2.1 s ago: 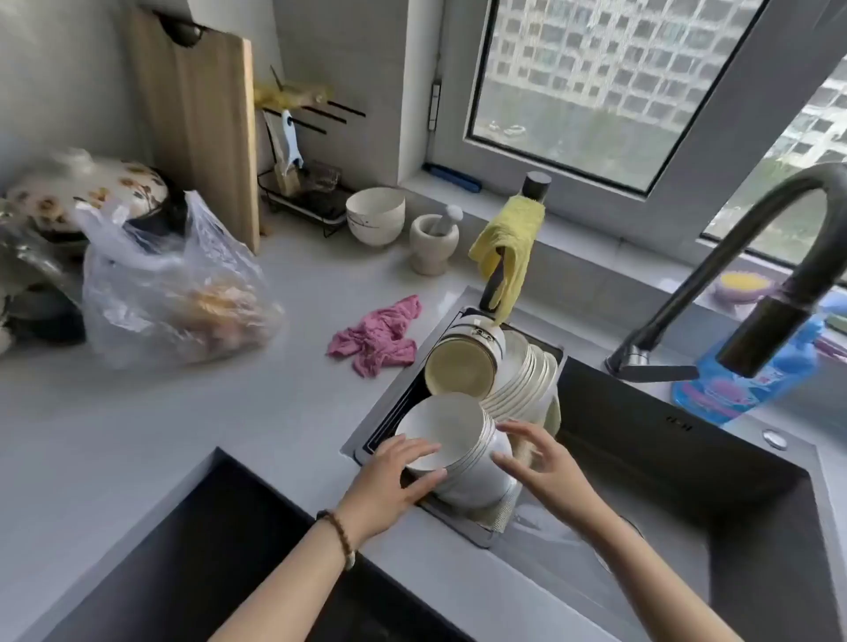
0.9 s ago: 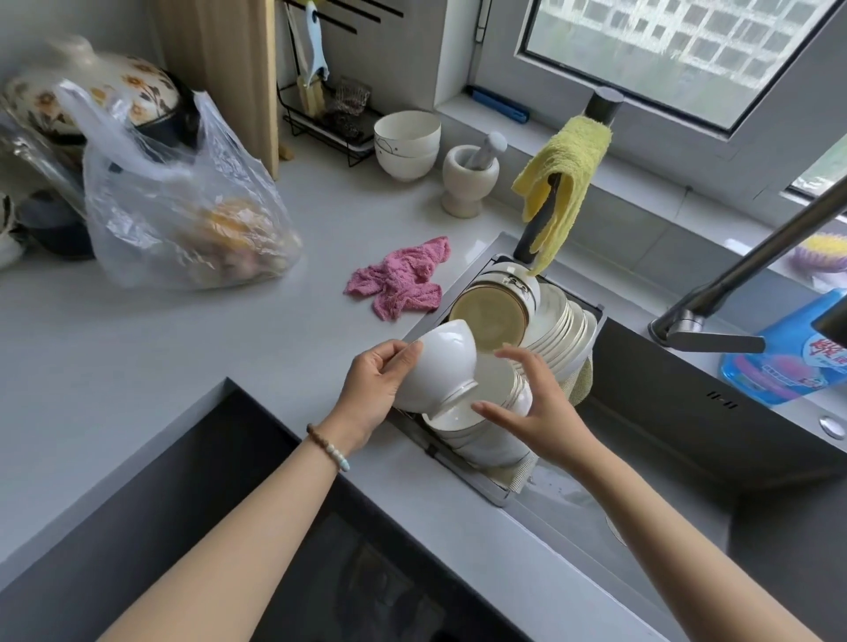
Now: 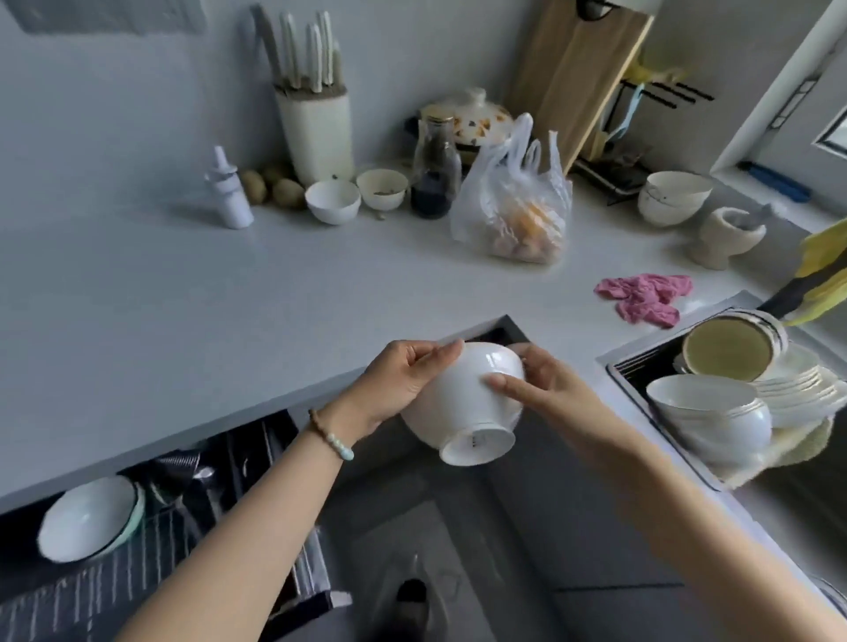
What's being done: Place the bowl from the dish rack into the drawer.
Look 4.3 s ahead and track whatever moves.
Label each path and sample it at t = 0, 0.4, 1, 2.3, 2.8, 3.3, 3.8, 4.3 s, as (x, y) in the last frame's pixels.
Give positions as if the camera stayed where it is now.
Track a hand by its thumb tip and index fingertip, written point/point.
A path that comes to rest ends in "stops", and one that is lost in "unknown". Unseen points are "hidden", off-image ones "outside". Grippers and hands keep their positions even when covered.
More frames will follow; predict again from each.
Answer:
white bowl: (464, 401) (150, 577) outside outside outside outside stops
left hand: (464, 342)/(467, 376) (94, 550)/(146, 538) outside outside outside outside (333, 518)/(337, 449) (655, 439)/(644, 381)
right hand: (486, 377)/(487, 364) (142, 537)/(163, 546) outside outside outside outside/(34, 584) (426, 553)/(468, 472) (726, 487)/(762, 436)

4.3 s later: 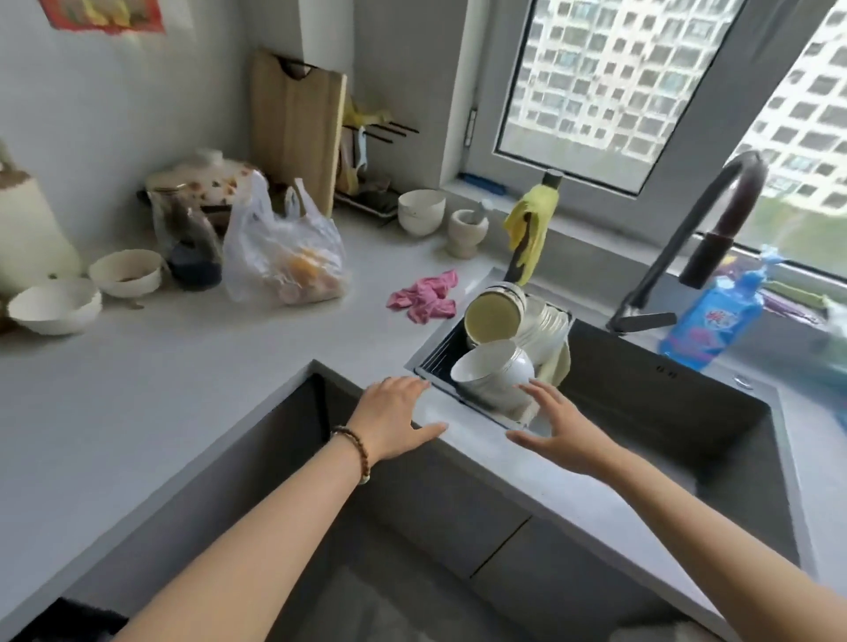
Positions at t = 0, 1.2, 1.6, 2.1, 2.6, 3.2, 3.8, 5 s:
white bowl: (488, 368) (490, 356) (474, 329) (305, 489) outside outside outside outside
left hand: (448, 421)/(430, 375) (493, 361)/(467, 365) (475, 320)/(477, 329) (297, 477)/(311, 480) outside unknown
right hand: (505, 433)/(516, 380) (508, 398)/(514, 346) (473, 356)/(494, 309) (310, 512)/(316, 436) outside unknown

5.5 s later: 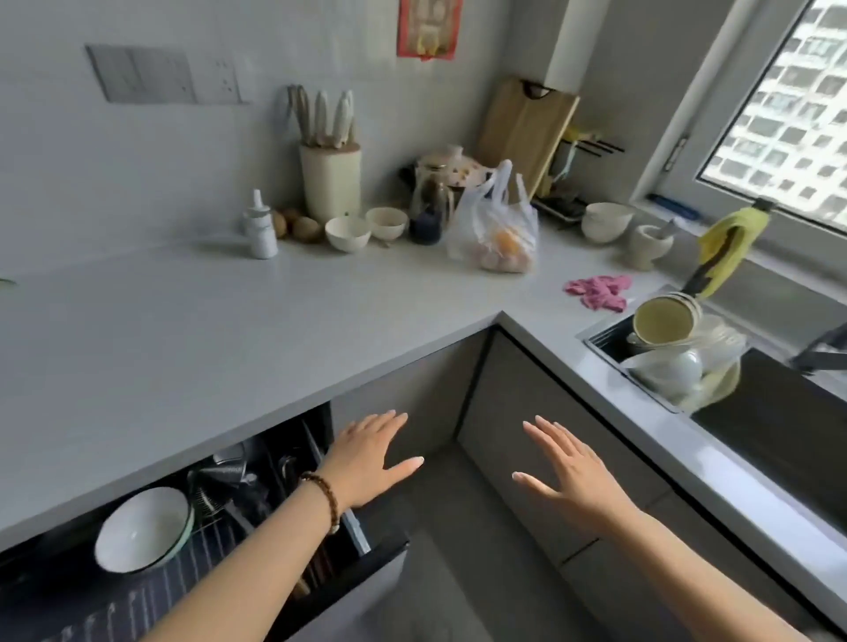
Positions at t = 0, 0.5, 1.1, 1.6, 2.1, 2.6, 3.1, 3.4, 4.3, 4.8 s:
white bowl: (664, 368) (664, 368) (664, 368) (668, 354) (641, 315) (450, 417) (84, 629) outside outside outside
left hand: (429, 457)/(408, 406) (645, 377)/(628, 348) (666, 371)/(650, 365) (676, 353)/(653, 347) (658, 298)/(656, 307) (454, 400)/(460, 403) (40, 636)/(77, 609) outside outside outside
right hand: (523, 471)/(523, 416) (703, 405)/(714, 370) (679, 375)/(692, 345) (675, 373)/(699, 344) (647, 321)/(664, 294) (462, 431)/(452, 388) outside/(115, 564) outside outside outside

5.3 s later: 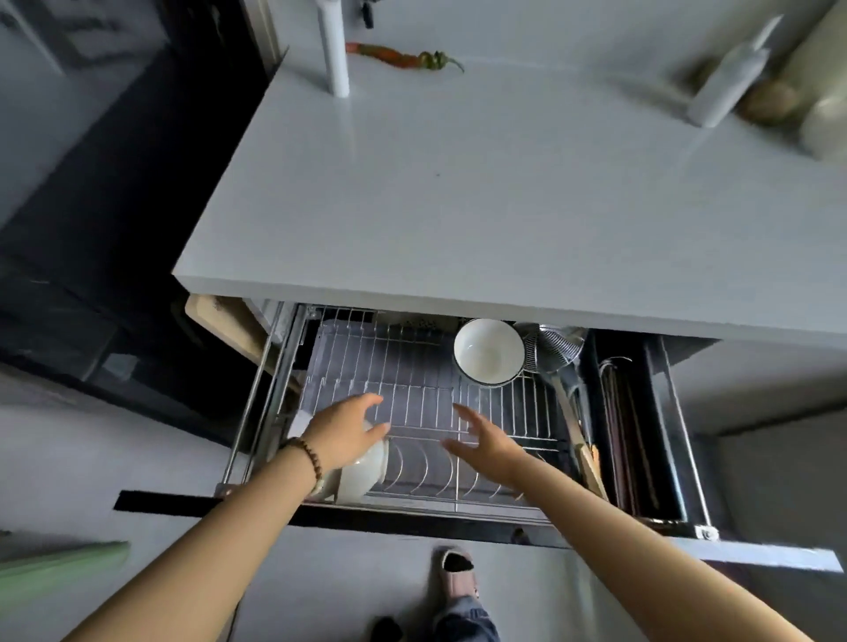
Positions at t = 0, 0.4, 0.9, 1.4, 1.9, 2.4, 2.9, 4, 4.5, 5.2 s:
white bowl: outside outside outside outside outside outside outside (480, 422) (402, 430) (383, 450)
left hand: (391, 422)/(384, 393) (778, 451)/(748, 384) outside outside outside outside outside (465, 409)/(469, 409) (389, 436)/(389, 435) (375, 452)/(371, 463)
right hand: (438, 441)/(452, 400) outside outside outside outside outside outside (505, 419)/(491, 428) (423, 422)/(420, 434) (394, 449)/(398, 451)

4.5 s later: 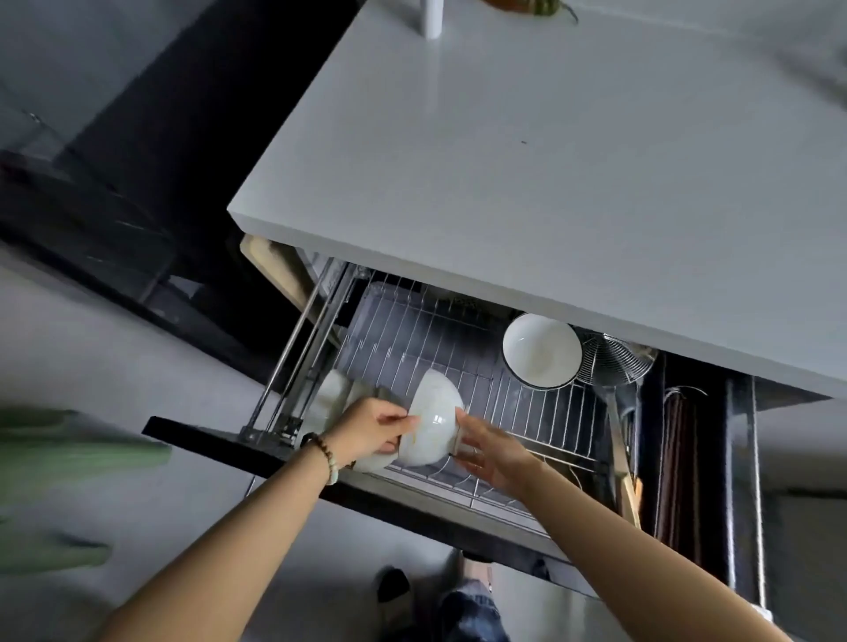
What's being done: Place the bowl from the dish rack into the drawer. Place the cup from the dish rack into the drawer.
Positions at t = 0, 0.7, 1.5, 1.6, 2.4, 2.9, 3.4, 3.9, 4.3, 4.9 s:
white bowl: (430, 418) (408, 433) (414, 446) stops
left hand: (416, 421)/(416, 419) (399, 431)/(393, 440) (489, 426)/(486, 377) (571, 449)/(562, 383) outside outside outside outside outside outside
right hand: (455, 414)/(448, 425) (419, 432)/(422, 434) (543, 456)/(558, 409) (634, 493)/(654, 433) unknown

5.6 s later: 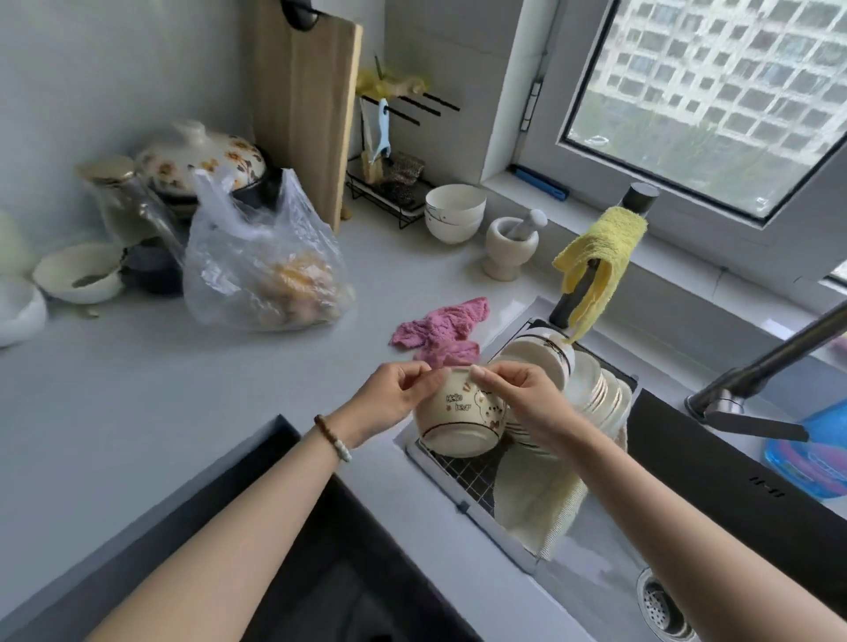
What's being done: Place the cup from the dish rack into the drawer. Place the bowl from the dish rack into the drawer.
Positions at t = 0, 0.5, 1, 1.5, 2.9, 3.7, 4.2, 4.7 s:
cream cup with cartoon print: (461, 412) outside hidden outside outside hidden hidden hidden
left hand: (450, 375)/(448, 394) outside unknown
right hand: (470, 371)/(464, 388) outside unknown

